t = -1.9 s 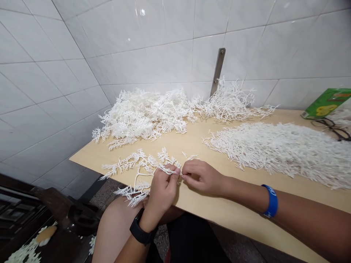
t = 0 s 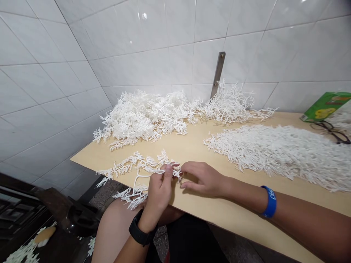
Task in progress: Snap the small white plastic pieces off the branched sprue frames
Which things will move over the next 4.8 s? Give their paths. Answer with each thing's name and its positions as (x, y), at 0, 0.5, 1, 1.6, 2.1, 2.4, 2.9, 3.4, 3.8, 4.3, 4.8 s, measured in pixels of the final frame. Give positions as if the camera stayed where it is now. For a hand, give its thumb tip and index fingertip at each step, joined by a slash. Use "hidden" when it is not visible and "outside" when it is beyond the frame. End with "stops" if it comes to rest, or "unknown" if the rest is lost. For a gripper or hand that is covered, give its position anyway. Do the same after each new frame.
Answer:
left hand: (170, 166)/(175, 178) (179, 170)/(185, 160) (182, 174)/(186, 157) (183, 173)/(189, 165) (174, 165)/(181, 177) (172, 163)/(181, 175) (186, 174)/(190, 165) (184, 178)/(192, 165) (190, 183)/(192, 162) (185, 176)/(191, 163) (177, 166)/(187, 170)
right hand: (181, 185)/(181, 179) (184, 174)/(182, 177) (180, 185)/(172, 179) (180, 184)/(182, 189) (181, 183)/(189, 195) (179, 182)/(187, 194) (181, 180)/(188, 191) (187, 186)/(190, 198) (183, 183)/(192, 193) (180, 177)/(189, 189) (178, 181)/(189, 192)

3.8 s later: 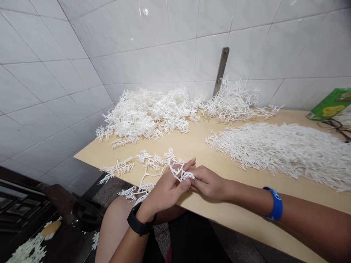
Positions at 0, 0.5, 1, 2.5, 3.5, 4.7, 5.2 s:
white branched plastic sprue frame: (145, 171) (145, 171) (143, 171) (138, 171) stops
left hand: (192, 181)/(194, 160) (187, 174)/(192, 161) (179, 164)/(188, 168) (157, 156)/(165, 153) (162, 154)/(172, 165) (156, 157)/(169, 152) (156, 157)/(168, 154)
right hand: (185, 180)/(194, 191) (182, 175)/(190, 187) (179, 179)/(191, 190) (191, 166)/(184, 165) (181, 198)/(186, 203) (180, 184)/(177, 166) (193, 157)/(193, 160)

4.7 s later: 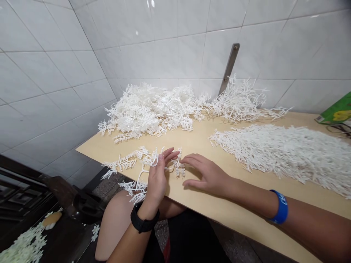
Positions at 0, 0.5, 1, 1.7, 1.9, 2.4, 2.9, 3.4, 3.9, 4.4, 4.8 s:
white branched plastic sprue frame: (140, 167) (142, 167) (143, 168) (140, 166) (124, 172) (21, 143) (102, 116) (161, 152) stops
small white plastic sprig: hidden hidden hidden (186, 183) (184, 200) (185, 173) (197, 155) (199, 153) (198, 153) (196, 155) (194, 155)
left hand: (160, 154)/(172, 149) (160, 154)/(171, 151) (172, 156)/(178, 159) (168, 171)/(168, 181) (156, 181)/(156, 188) (74, 131)/(73, 138) (143, 99)/(144, 109) (174, 136)/(182, 129) (175, 179)/(183, 178) (167, 198)/(175, 190) (121, 219)/(127, 208)
right hand: (183, 182)/(180, 164) (197, 156)/(196, 159) (200, 154)/(195, 152) (190, 179)/(191, 182) (190, 192)/(193, 195) (189, 170)/(190, 177) (197, 158)/(189, 152) (195, 157)/(193, 155) (198, 157)/(191, 148) (194, 159)/(188, 153) (192, 157)/(187, 155)

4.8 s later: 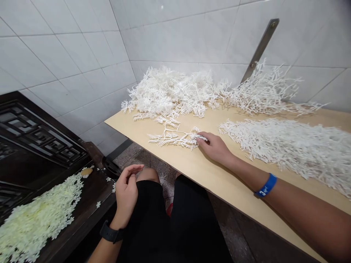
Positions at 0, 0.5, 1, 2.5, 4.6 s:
small white plastic sprig: (200, 137) (200, 138) (196, 140) (193, 142) (187, 143)
left hand: (135, 172)/(140, 167) (140, 171)/(144, 168) (194, 146)/(194, 137) (188, 140)/(187, 145) (190, 143)/(194, 149)
right hand: (198, 139)/(194, 138) (199, 141)/(194, 135) (196, 139)/(195, 142) (198, 141)/(201, 153) (195, 147)/(193, 147)

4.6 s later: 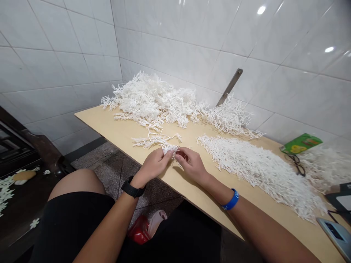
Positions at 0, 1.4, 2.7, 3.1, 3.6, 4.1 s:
small white plastic sprig: (170, 150) (165, 149) (168, 149) (158, 141) (162, 140) (165, 151)
left hand: (173, 151)/(175, 156) (168, 144)/(170, 153) (173, 148)/(170, 154) (162, 140)/(162, 145) (165, 142)/(166, 146) (169, 153)/(172, 145)
right hand: (177, 155)/(175, 154) (171, 163)/(176, 173) (173, 158)/(175, 170) (197, 149)/(190, 142) (194, 145)/(197, 134) (175, 156)/(169, 160)

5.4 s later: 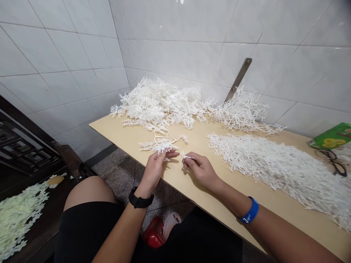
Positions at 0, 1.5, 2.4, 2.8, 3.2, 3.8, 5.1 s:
small white plastic sprig: (165, 148) (177, 158) (170, 150) (175, 157) (174, 156) (171, 151) (181, 161)
left hand: (167, 149)/(174, 152) (179, 160)/(190, 153) (170, 150)/(181, 146) (178, 160)/(188, 156) (176, 154)/(182, 162) (175, 154)/(180, 158) (180, 159)/(178, 162)
right hand: (185, 158)/(186, 170) (173, 170)/(178, 179) (195, 153)/(188, 149) (173, 169)/(176, 174) (171, 170)/(179, 184) (198, 152)/(192, 147) (186, 156)/(185, 162)

